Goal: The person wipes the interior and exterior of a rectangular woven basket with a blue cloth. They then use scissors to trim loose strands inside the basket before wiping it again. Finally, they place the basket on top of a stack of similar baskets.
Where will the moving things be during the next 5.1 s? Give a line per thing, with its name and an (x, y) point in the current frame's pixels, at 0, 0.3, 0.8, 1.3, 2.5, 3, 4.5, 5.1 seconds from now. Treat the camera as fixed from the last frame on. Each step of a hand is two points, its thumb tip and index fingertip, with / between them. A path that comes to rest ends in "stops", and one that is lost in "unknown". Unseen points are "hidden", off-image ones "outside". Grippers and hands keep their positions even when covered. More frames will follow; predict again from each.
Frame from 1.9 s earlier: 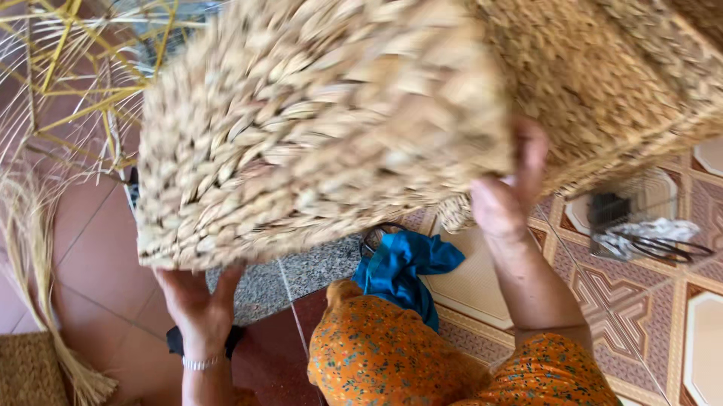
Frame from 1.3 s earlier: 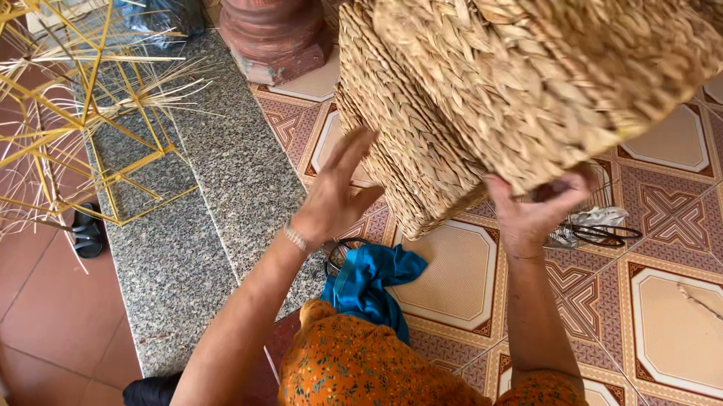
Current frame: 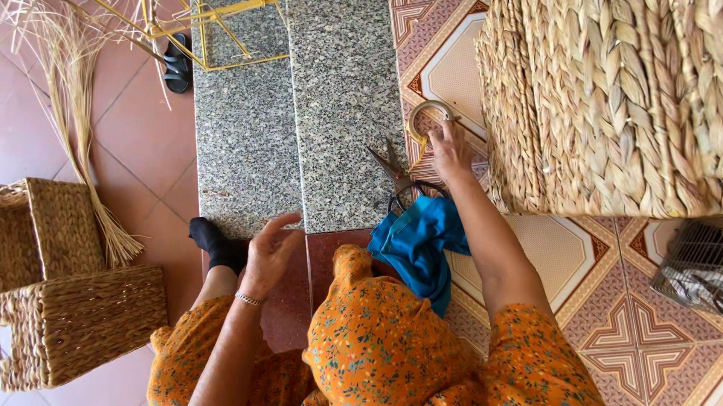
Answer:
rectangular woven basket: (81, 327) (81, 327) (81, 327) (81, 327) (81, 327) (81, 327) (22, 292) outside
blue cloth: (416, 246) (416, 246) (416, 246) (416, 246) (304, 235) (296, 244) (167, 303) (160, 278)
roll of yellowish tape: (430, 122) (429, 161) outside outside stops
black-handled scissors: (401, 182) (401, 182) (401, 182) (401, 182) (401, 182) (452, 204) hidden (433, 173)
left hand: (298, 236)/(297, 218) (295, 237)/(296, 220) (273, 224)/(273, 213) (248, 228)/(246, 216) (287, 243)/(268, 215) (284, 242)/(260, 227) (155, 289)/(113, 297) (117, 269)/(121, 271)
right hand: (435, 142)/(429, 133) (433, 188)/(433, 176) outside (673, 234)/(675, 232) (348, 225)/(347, 200) (450, 215)/(461, 207) (444, 203)/(451, 179) (437, 202)/(441, 177)

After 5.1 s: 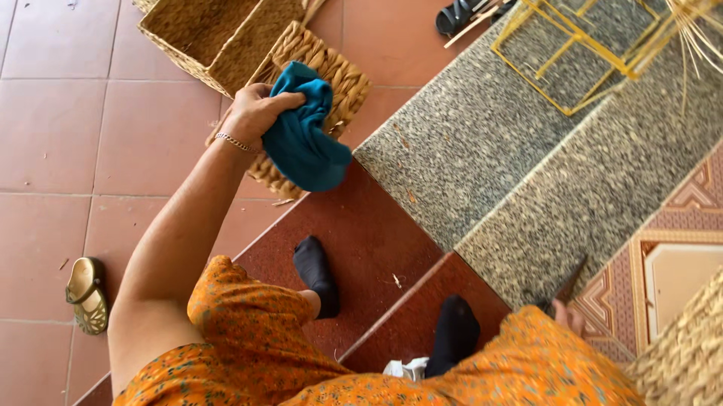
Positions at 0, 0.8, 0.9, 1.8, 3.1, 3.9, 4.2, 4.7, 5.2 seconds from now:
rectangular woven basket: (296, 111) (441, 190) (440, 188) (444, 185) (421, 148) (394, 132) (424, 198) (420, 207) (433, 182)
blue cloth: (303, 126) (463, 180) (460, 180) (398, 225) (425, 184) (406, 186) (497, 153) (417, 199) (425, 206)
black-handled scissors: (561, 293) (567, 314) stops
left hand: (299, 97)/(294, 97) (409, 188)/(394, 156) (405, 178)/(388, 170) (381, 185)/(384, 199) (356, 159)/(358, 184) (381, 175)/(385, 182) (389, 182)/(392, 189) (370, 190)/(382, 203) (380, 172)/(389, 179)
right hand: (534, 313)/(560, 300) (455, 218)/(468, 191) (453, 216)/(467, 188) (392, 281)/(398, 258) (407, 249)/(400, 230) (370, 229)/(370, 203) (487, 158)/(494, 142) (401, 224)/(397, 217) (374, 246)/(386, 215)

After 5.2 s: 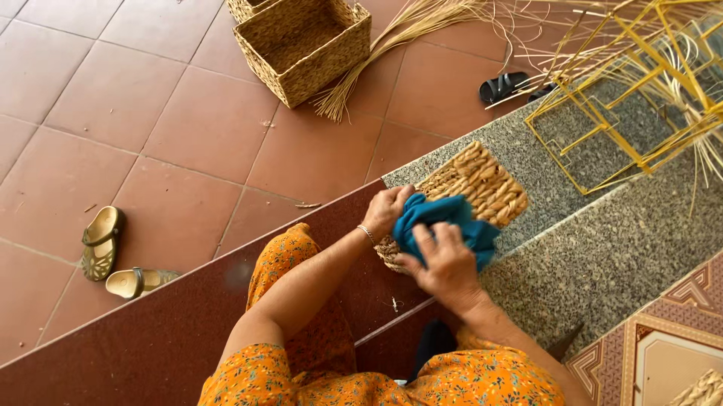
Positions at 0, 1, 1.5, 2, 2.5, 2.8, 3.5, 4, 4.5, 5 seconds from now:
rectangular woven basket: (458, 203) (439, 206) (448, 191) (434, 199) (427, 197) (425, 225) (394, 245) (424, 215) (409, 247) (416, 265)
blue cloth: (443, 226) (456, 188) (410, 237) (496, 155) (471, 172) (490, 180) (466, 234) (424, 234) (471, 210) (450, 225)
left hand: (410, 189)/(414, 197) (401, 186)/(407, 192) (392, 179)/(395, 191) (389, 185)/(394, 192) (379, 183)/(384, 194) (375, 207)/(377, 216) (381, 197)/(378, 206) (362, 208)/(365, 223) (377, 221)/(373, 229) (405, 235)/(404, 237)
right hand: (407, 252)/(422, 225) (456, 190)/(467, 173) (415, 260)/(405, 248) (490, 157)/(502, 155) (474, 185)/(487, 172) (500, 182)/(496, 172) (470, 225)/(474, 223) (415, 270)/(421, 236) (455, 236)/(458, 220) (426, 272)/(425, 252)

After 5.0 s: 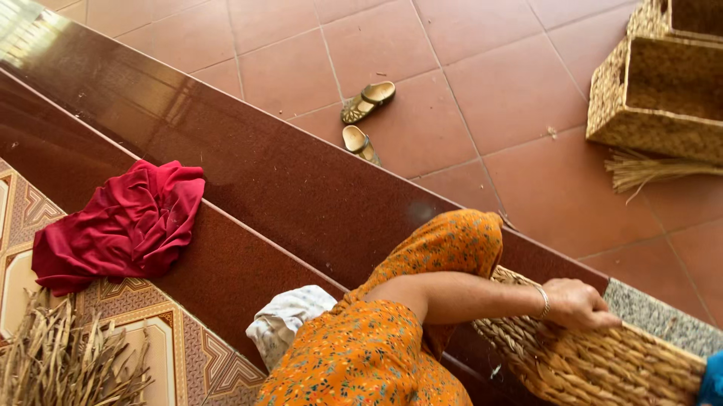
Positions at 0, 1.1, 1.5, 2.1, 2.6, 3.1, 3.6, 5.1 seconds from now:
rectangular woven basket: (593, 355) (622, 352) (631, 357) (610, 345) (610, 328) (645, 328) (618, 327) (644, 350)
blue cloth: (713, 378) (669, 329) (707, 349) outside outside (600, 335) outside (631, 330)
left hand: (619, 324)/(607, 323) (592, 292)/(578, 299) (595, 292)/(575, 300) (584, 287)/(566, 294) (564, 275)/(551, 286) (548, 269)/(545, 277) (548, 270)/(544, 277) (566, 286)/(550, 291)
right hand: (615, 376)/(640, 362) (652, 352)/(668, 336) (667, 367)/(672, 351) (713, 364)/outside outside (586, 371)/(588, 351) (680, 369)/(683, 360) (606, 353)/(617, 324)

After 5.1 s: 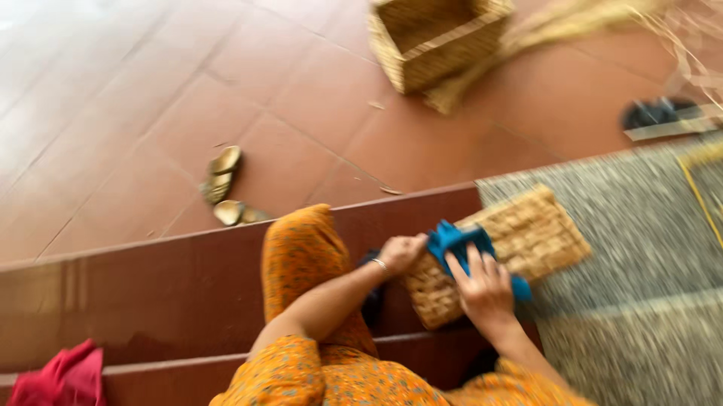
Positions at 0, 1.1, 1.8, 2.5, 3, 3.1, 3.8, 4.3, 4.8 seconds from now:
rectangular woven basket: (497, 254) (492, 272) (492, 270) (500, 257) (509, 249) (512, 250) (512, 258) (500, 263) (504, 279)
blue cloth: (463, 250) (547, 234) (554, 222) (501, 235) (450, 284) (450, 276) (454, 268) (519, 227) (574, 224)
left hand: (425, 239)/(422, 248) (444, 245)/(444, 251) (441, 244)/(439, 251) (436, 244)/(433, 252) (437, 242)/(433, 252) (438, 241)/(433, 252) (445, 251)/(442, 254) (443, 244)/(440, 253) (455, 253)/(454, 258)
right hand: (459, 278)/(451, 252) (553, 252)/(552, 231) (554, 244)/(553, 221) (529, 256)/(517, 241) (469, 303)/(460, 286) (474, 298)/(462, 282) (468, 281)/(463, 272) (519, 251)/(523, 236) (580, 255)/(582, 231)

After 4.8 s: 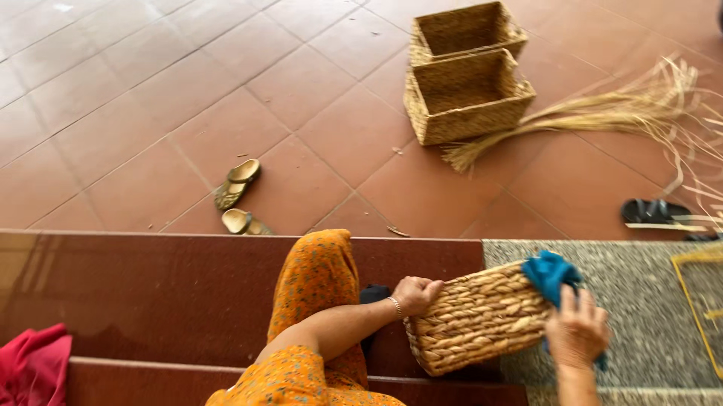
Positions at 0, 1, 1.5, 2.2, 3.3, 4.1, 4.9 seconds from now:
rectangular woven basket: (480, 318) (506, 321) (496, 327) (472, 304) (480, 274) (481, 299) (465, 299)
blue cloth: (554, 279) (481, 307) (581, 297) (541, 276) (421, 323) (533, 270) (530, 271)
left hand: (440, 284)/(436, 289) (450, 296)/(443, 298) (455, 299)/(446, 305) (427, 274)/(418, 283) (407, 261)/(403, 268) (474, 293)/(473, 288) (476, 301)/(472, 285)
right hand: (554, 308)/(559, 287) (490, 342)/(488, 318) (580, 325)/(586, 307) (543, 303)/(540, 281) (431, 345)/(426, 329) (539, 294)/(542, 276) (534, 303)/(537, 285)

